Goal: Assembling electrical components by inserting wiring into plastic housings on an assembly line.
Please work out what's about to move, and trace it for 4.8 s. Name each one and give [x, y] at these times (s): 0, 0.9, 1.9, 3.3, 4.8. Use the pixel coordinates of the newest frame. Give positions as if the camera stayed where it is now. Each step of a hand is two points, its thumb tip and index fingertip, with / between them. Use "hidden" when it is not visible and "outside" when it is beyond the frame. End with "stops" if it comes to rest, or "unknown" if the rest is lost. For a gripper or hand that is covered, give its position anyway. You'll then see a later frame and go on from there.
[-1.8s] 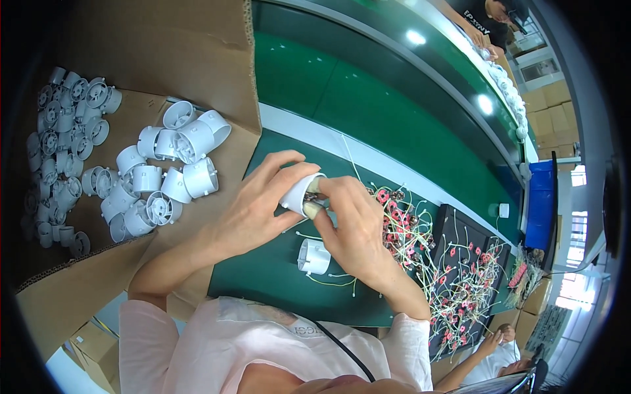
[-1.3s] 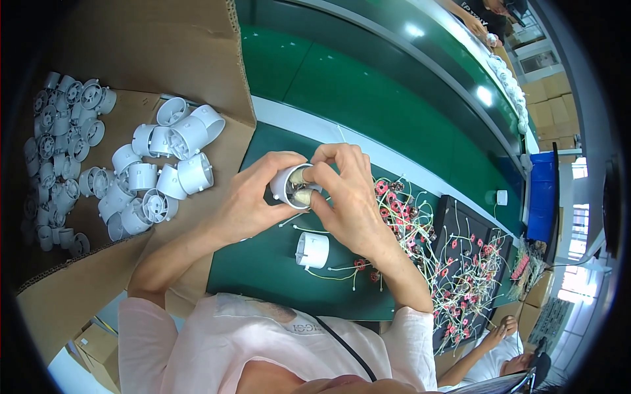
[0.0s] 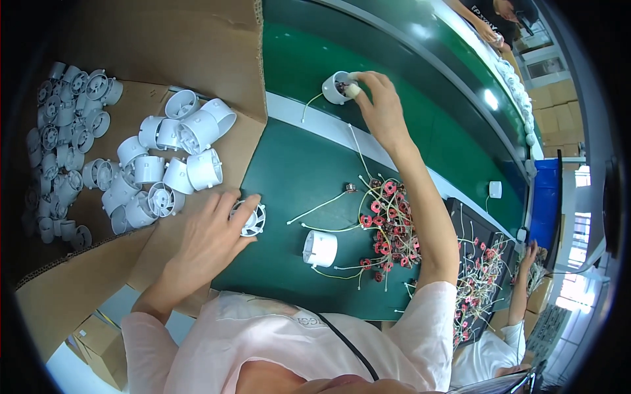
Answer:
white plastic housing: [338, 88] [286, 69] hidden hidden hidden
copper coil with wire lead: [343, 88] [287, 70] hidden hidden hidden
white plastic housing: [248, 218] [295, 195] [275, 181] [282, 186] [322, 90]
copper coil with wire lead: [350, 187] [415, 187] [342, 225] [349, 192] [327, 90]
left hand: [249, 239]/[252, 199] [287, 222]/[304, 170] [292, 202]/[278, 152] [293, 207]/[284, 156] [235, 126]/[215, 93]
right hand: [356, 93]/[355, 82] [412, 197]/[414, 167] [347, 226]/[351, 212] [343, 204]/[348, 179] [335, 94]/[336, 87]

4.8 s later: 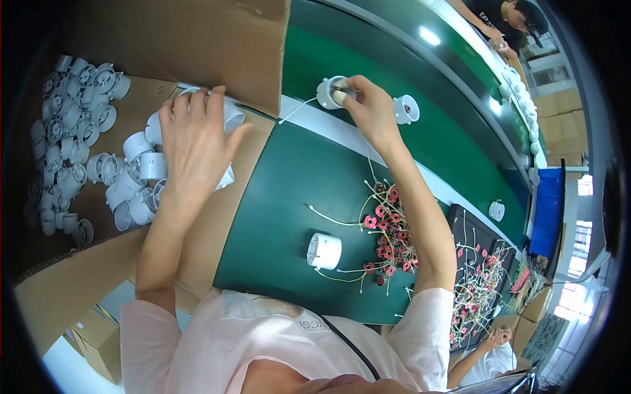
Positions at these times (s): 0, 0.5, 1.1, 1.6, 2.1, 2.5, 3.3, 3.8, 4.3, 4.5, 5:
white plastic housing: [332, 93] [310, 81] [310, 81] hidden hidden hidden hidden hidden hidden hidden hidden
copper coil with wire lead: [337, 93] [311, 81] [311, 81] hidden hidden hidden hidden hidden hidden hidden hidden
white plastic housing: [231, 115] [274, 174] [302, 205] [309, 205] [300, 198] [299, 204] [306, 203] [304, 196] [317, 185] [362, 92] [329, 81]
copper coil with wire lead: hidden [369, 221] [393, 241] [412, 221] [395, 192] [370, 194] [325, 206] [312, 200] [322, 186] [371, 90] [329, 80]
white plastic housing: [191, 95] [271, 134] [294, 142] [294, 142] [294, 142] [294, 142] [294, 142] [294, 142] [294, 142] [294, 142] [298, 187]
white plastic housing: [225, 176] [206, 205] [204, 195] stops
left hand: [244, 125]/[226, 92] [276, 176]/[289, 156] [308, 227]/[321, 199] [310, 231]/[319, 185] [300, 224]/[313, 180] [300, 238]/[313, 185] [307, 226]/[316, 176] [304, 218]/[313, 170] [315, 208]/[325, 155] [310, 174]/[320, 134] [291, 206]/[306, 168]
right hand: [345, 97]/[345, 89] [372, 222]/[370, 212] [391, 248]/[391, 230] [419, 230]/[413, 202] [401, 202]/[390, 175] [376, 206]/[360, 180] [335, 213]/[330, 189] [327, 204]/[319, 189] [334, 188]/[334, 167] [367, 102]/[368, 92] [396, 189]/[394, 180]

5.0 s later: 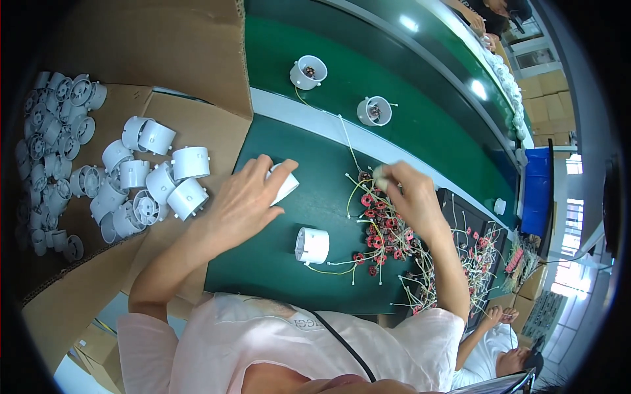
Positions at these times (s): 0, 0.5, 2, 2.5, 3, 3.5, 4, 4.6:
white plastic housing: [282, 183] [285, 197] [282, 204] [281, 196] [281, 195] [282, 194] [288, 206] [281, 200]
copper coil with wire lead: hidden [366, 204] [422, 255] [357, 198] [340, 193] [318, 238] [292, 217] [278, 206]
left hand: [277, 203]/[289, 164] [291, 217]/[290, 171] [293, 230]/[297, 182] [290, 227]/[296, 172] [291, 226]/[298, 172] [283, 206]/[288, 169] [292, 221]/[298, 175] [283, 212]/[292, 172]
right hand: [383, 179]/[381, 170] [371, 207]/[365, 192] [412, 248]/[432, 226] [376, 204]/[381, 181] [355, 203]/[364, 180] [334, 240]/[336, 219] [314, 216]/[313, 193] [300, 207]/[291, 190]

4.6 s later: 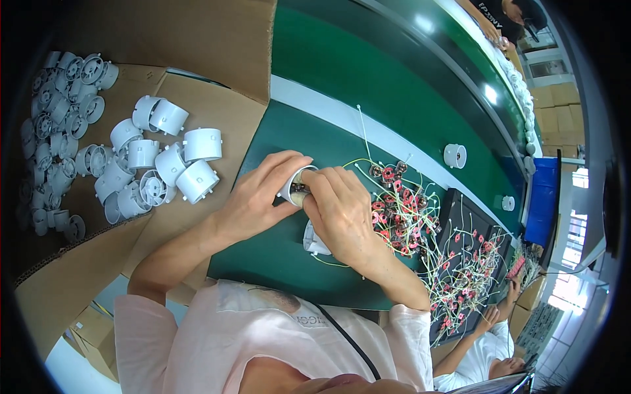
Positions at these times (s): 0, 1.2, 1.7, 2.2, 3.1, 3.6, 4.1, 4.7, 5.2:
white plastic housing: [297, 185] [326, 83] [326, 83] [326, 83] hidden hidden hidden hidden hidden
copper coil with wire lead: [299, 188] [327, 80] [327, 80] [327, 80] hidden hidden hidden hidden hidden
white plastic housing: [202, 144] [210, 143] [302, 198] [301, 219] [282, 196] [288, 189] [290, 194] [291, 196] [293, 200]
copper coil with wire lead: [376, 171] [376, 171] [377, 170] [386, 186] [439, 194] [379, 191] [367, 200] [367, 202] [312, 196]
left hand: [295, 200]/[307, 159] [209, 156]/[216, 125] [292, 194]/[316, 173] [299, 222]/[309, 190] [283, 236]/[304, 182] [292, 222]/[299, 166] [288, 226]/[300, 171] [290, 230]/[303, 170] [300, 226]/[305, 175]
right hand: [312, 195]/[306, 177] [381, 120]/[381, 108] [377, 175]/[383, 163] [383, 195]/[387, 179] [443, 205]/[449, 176] [378, 205]/[395, 177] [367, 205]/[380, 181] [371, 200]/[377, 183] [317, 209]/[314, 185]

